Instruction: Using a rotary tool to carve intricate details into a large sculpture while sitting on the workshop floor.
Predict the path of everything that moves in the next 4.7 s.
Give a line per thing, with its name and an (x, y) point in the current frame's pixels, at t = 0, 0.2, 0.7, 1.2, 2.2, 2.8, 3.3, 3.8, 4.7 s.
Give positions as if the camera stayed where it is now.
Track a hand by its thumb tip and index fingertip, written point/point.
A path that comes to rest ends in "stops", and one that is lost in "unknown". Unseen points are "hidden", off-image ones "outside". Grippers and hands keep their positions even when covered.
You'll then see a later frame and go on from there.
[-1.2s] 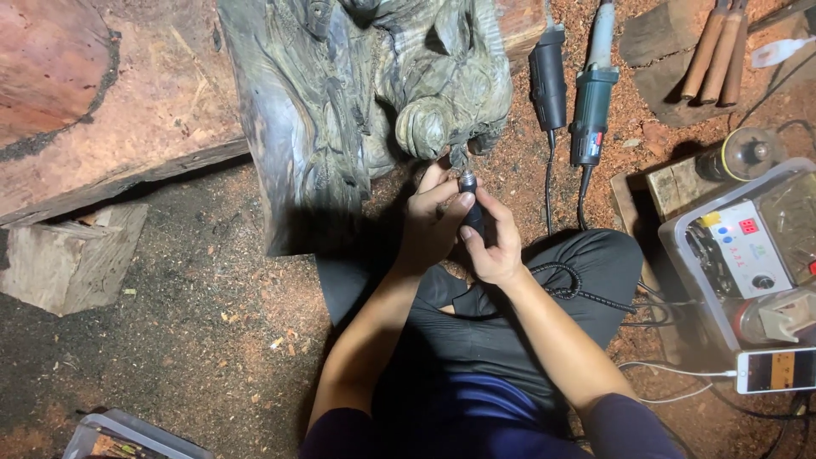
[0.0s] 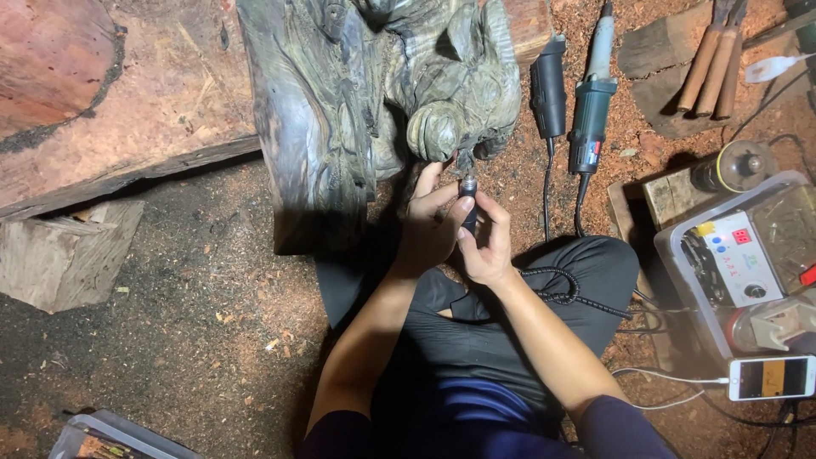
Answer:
dark pen-style rotary carving tool: (468, 213) (469, 211) (487, 227) (495, 221) (491, 215) (492, 210) (496, 211) stops
left hand: (471, 200)/(478, 184) (472, 201)/(478, 186) (492, 209)/(495, 208) (492, 205)/(500, 205) (490, 195)/(497, 211) (496, 191)/(500, 204) stops
right hand: (462, 230)/(482, 195) (463, 230)/(483, 196) (473, 250)/(491, 210) (492, 252)/(504, 202) (494, 253)/(508, 200) (489, 245)/(506, 189) (491, 249)/(509, 194) (493, 248)/(510, 192) (495, 255)/(506, 204)

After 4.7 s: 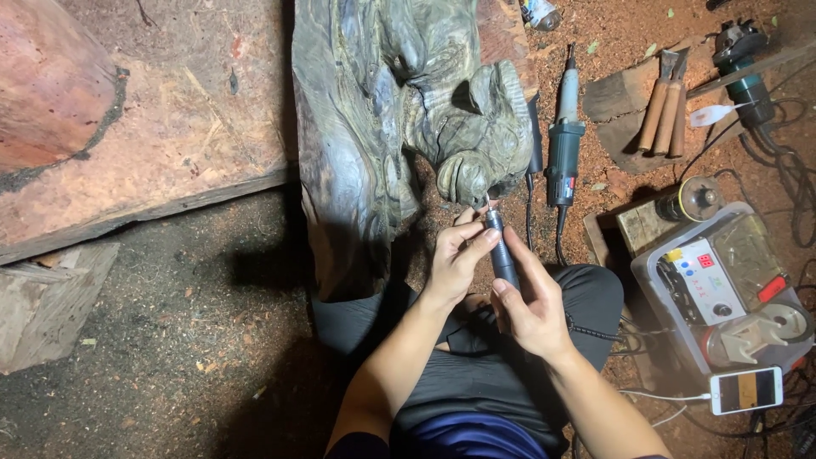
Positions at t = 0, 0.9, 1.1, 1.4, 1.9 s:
dark pen-style rotary carving tool: (501, 250) (511, 251) (513, 251) (511, 249) (536, 260)
left hand: (504, 230)/(507, 239) (519, 233)/(525, 232) (520, 232)/(526, 229) (519, 233)/(524, 229) (539, 256)/(545, 250)
right hand: (500, 286)/(509, 238) (508, 290)/(517, 241) (511, 288)/(520, 240) (502, 287)/(511, 238) (524, 289)/(547, 235)

